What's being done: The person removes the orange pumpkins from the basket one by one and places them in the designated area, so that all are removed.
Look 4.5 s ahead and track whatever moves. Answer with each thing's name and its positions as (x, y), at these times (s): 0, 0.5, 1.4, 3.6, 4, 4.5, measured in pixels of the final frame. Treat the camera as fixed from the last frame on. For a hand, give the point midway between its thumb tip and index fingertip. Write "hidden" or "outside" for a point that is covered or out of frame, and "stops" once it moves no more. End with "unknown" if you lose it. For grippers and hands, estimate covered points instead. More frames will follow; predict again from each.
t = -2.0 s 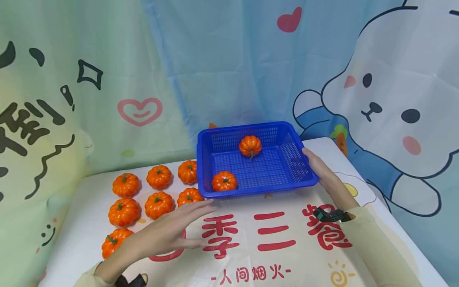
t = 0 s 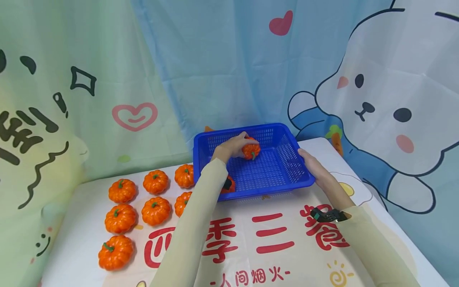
small orange pumpkin: (250, 149) (250, 149) (268, 149) (153, 241) stops
left hand: (259, 147) (258, 151) (272, 149) (160, 241) (159, 243) (170, 233)

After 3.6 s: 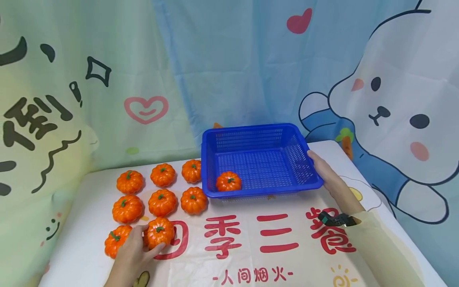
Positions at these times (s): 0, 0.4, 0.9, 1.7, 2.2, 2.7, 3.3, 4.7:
small orange pumpkin: (229, 183) (229, 183) (229, 183) (229, 183) (229, 183) (230, 183) (233, 183) (194, 231)
left hand: (165, 234) (165, 236) (177, 227) (184, 219) (213, 195) (239, 180) (240, 181) (201, 234)

